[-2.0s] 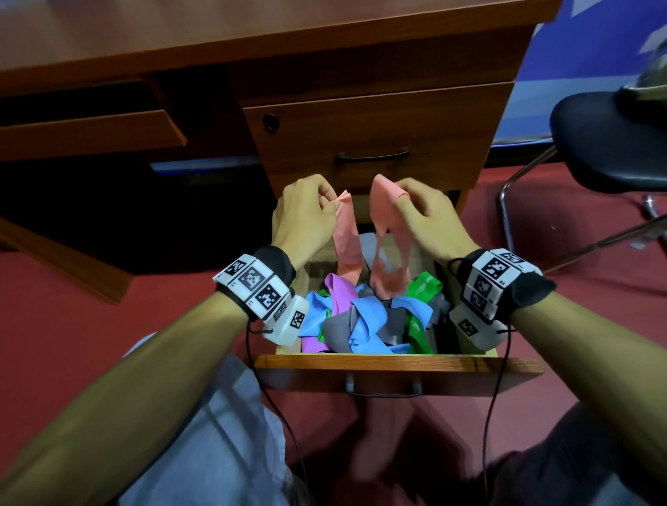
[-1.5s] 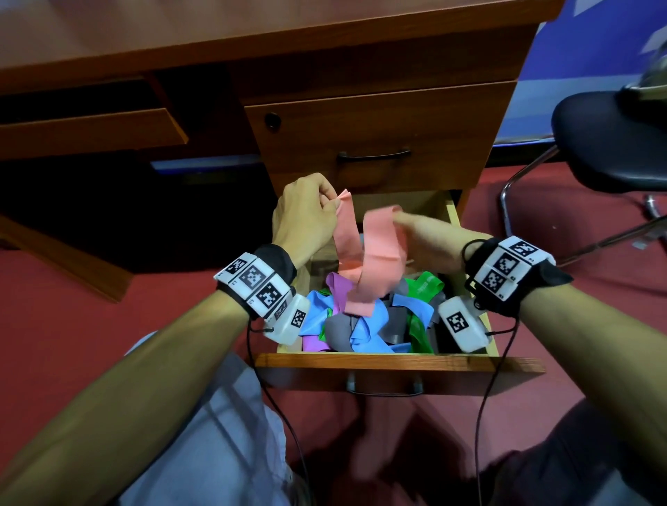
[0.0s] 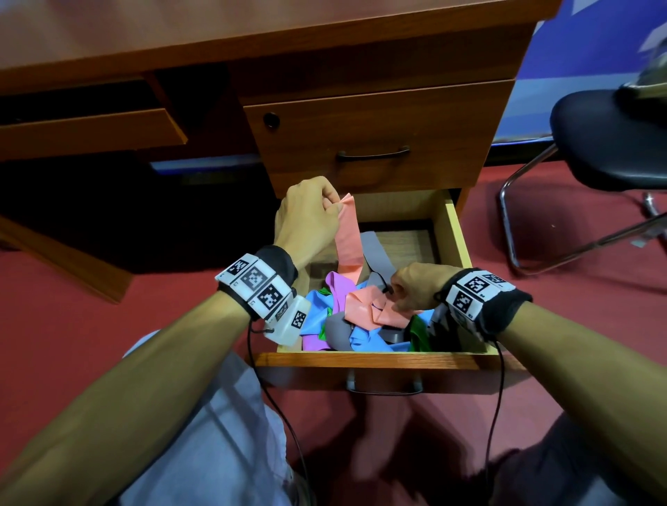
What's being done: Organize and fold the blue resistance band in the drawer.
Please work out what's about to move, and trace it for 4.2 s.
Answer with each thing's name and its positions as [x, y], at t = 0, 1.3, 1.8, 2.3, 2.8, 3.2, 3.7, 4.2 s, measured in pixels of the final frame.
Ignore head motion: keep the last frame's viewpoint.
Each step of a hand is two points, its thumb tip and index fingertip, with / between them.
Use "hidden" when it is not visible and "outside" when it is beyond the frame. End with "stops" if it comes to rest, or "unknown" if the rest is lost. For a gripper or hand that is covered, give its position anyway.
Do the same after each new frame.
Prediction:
pink resistance bands: [355, 273] [362, 267] [365, 268] [368, 269] [371, 258] [370, 204] [394, 187] [409, 201]
left hand: [335, 201]/[338, 205] [354, 228]/[359, 225] [356, 231]/[358, 225] [356, 212]/[358, 221] [359, 192]/[361, 205] [399, 217]/[387, 190] [397, 244]/[375, 240] [339, 240]/[348, 255]
right hand: [396, 307]/[401, 299] [360, 221]/[374, 238] [360, 217]/[378, 235] [360, 216]/[369, 232] [377, 201]/[378, 214] [374, 137]/[386, 156] [444, 97]/[453, 109] [488, 115]/[504, 128]

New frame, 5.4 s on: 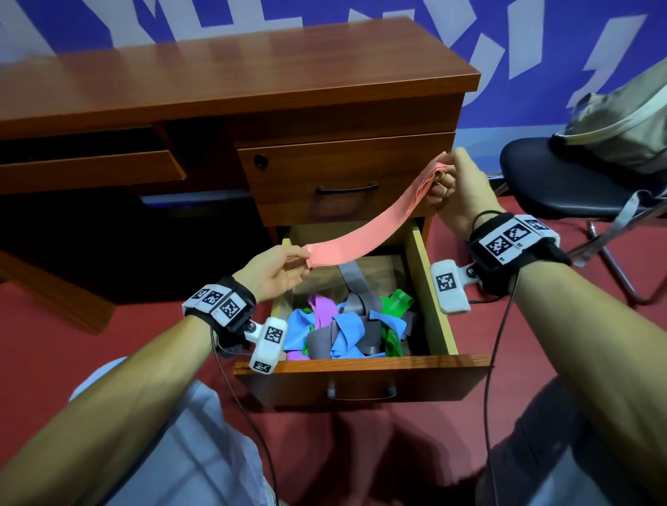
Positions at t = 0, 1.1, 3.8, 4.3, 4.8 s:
pink resistance bands: [380, 228] [349, 292] [385, 237] [388, 239] [391, 236]
blue resistance bands: [348, 332] [348, 332] [330, 289] [333, 284] [335, 280]
purple resistance bands: [323, 310] [323, 310] [357, 287] [331, 251] [361, 269]
green resistance bands: [395, 308] [395, 308] [395, 274] [409, 258] [407, 255]
left hand: [312, 258]/[310, 252] [338, 274]/[339, 269] [333, 278]/[336, 265] unknown
right hand: [441, 161]/[442, 169] [340, 268]/[352, 275] [385, 216]/[388, 222] stops

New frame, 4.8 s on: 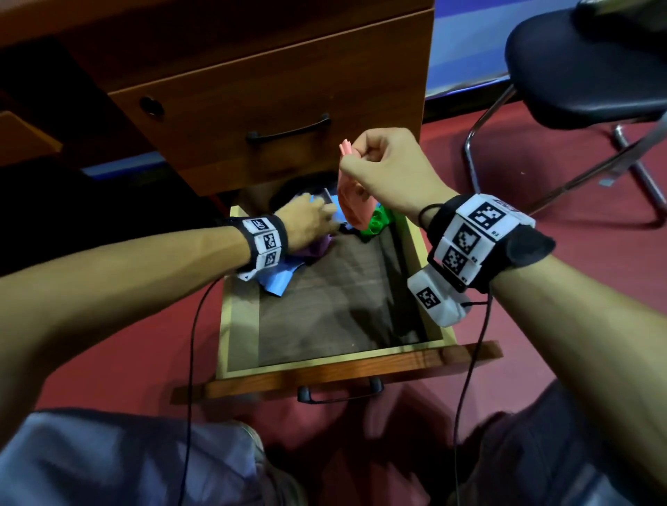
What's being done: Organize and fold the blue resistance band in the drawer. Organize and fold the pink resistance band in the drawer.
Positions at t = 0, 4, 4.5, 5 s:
pink resistance bands: [353, 195] hidden [145, 383] [145, 383]
blue resistance bands: [302, 250] [258, 270] [273, 262] [295, 240]
purple resistance bands: [318, 246] [284, 265] stops
green resistance bands: [377, 219] [215, 287] stops
right hand: [341, 161]/[351, 173] [277, 268]/[277, 267] [295, 228]/[293, 213] [324, 216]/[303, 186]

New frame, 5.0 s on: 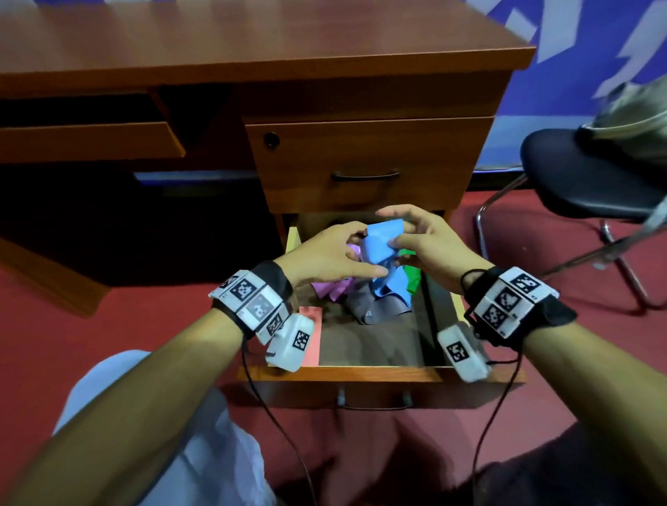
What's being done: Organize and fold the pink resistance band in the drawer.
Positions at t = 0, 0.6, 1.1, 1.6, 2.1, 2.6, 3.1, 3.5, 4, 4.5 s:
blue resistance bands: [385, 254] [397, 253] [387, 233] [366, 247] [365, 255] [364, 260] [360, 260] [378, 263] [383, 260] [389, 258]
gray resistance bands: [375, 303] [375, 303] [375, 303] [375, 303] [374, 287] [377, 284] [380, 290] [375, 303] [383, 314] [383, 314]
left hand: [390, 276]/[375, 243] [376, 225]/[380, 224] [354, 214]/[356, 199] [343, 218]/[358, 203] [350, 220]/[359, 208] [352, 224]/[361, 214] [351, 225]/[360, 215] [348, 226]/[357, 215] [351, 227]/[359, 218] [356, 235]/[359, 225]
right hand: [392, 244]/[379, 218] [410, 229]/[400, 211] [403, 217]/[405, 217] unknown

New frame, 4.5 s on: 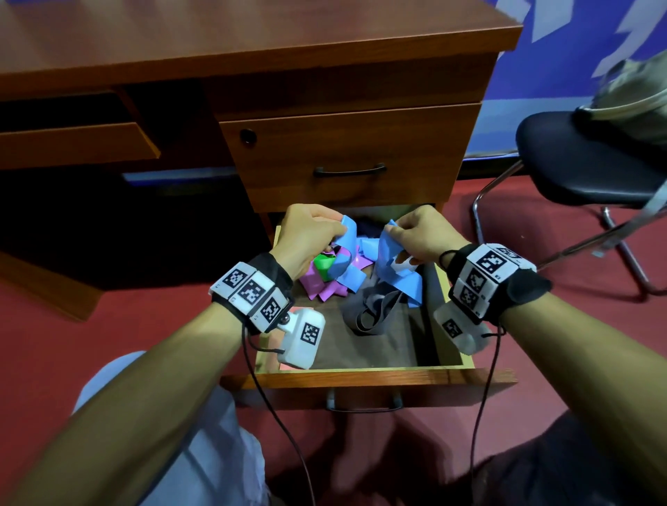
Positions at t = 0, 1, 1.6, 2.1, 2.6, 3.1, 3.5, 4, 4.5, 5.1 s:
blue resistance bands: [375, 257] [378, 279] [378, 280] [379, 280] [377, 282] [374, 276] [370, 274] [353, 275] [347, 284] [353, 265]
left hand: [340, 233]/[343, 224] [367, 239]/[361, 235] [368, 251]/[367, 239] [368, 251]/[368, 243] [361, 245]/[362, 243] [353, 239]/[360, 237] [350, 234]/[359, 237] [317, 214]/[332, 219] [308, 229]/[324, 232] [308, 229]/[322, 227]
right hand: [388, 224]/[393, 243] [370, 241]/[367, 219] [361, 245]/[364, 212] [360, 244]/[362, 212] [363, 235]/[358, 217] [388, 226]/[362, 211] [383, 225]/[356, 207] [398, 246]/[393, 244] [360, 257]/[361, 234] [395, 202]/[397, 211]

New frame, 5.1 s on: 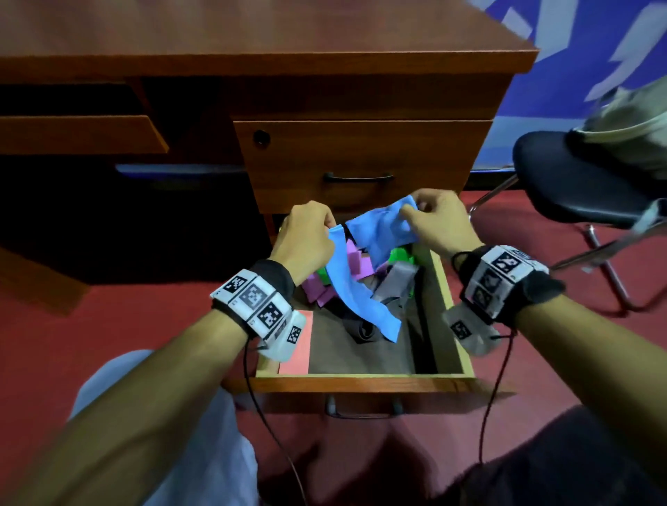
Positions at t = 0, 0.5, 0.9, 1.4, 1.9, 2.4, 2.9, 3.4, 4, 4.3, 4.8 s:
blue resistance bands: [360, 271] [363, 300] [347, 302] [344, 302] [343, 296] [342, 294] [359, 306] [372, 302] [376, 299] stops
left hand: [317, 233]/[331, 232] [317, 241]/[328, 240] [310, 247]/[322, 246] [314, 245]/[323, 241] [305, 228]/[319, 225] [307, 235]/[321, 232] [313, 237]/[326, 236] [321, 245]/[338, 249] [354, 255]/[360, 248] [359, 256]/[363, 250] [361, 258]/[364, 251]
right hand: [404, 211]/[406, 219] [381, 293]/[410, 310] [399, 331]/[389, 325] [375, 346]/[352, 351] [374, 358]/[346, 353] [374, 362]/[365, 352] [374, 319]/[362, 306] [399, 265]/[399, 271] [377, 254]/[378, 255] [370, 253]/[375, 257] [369, 253]/[375, 258]

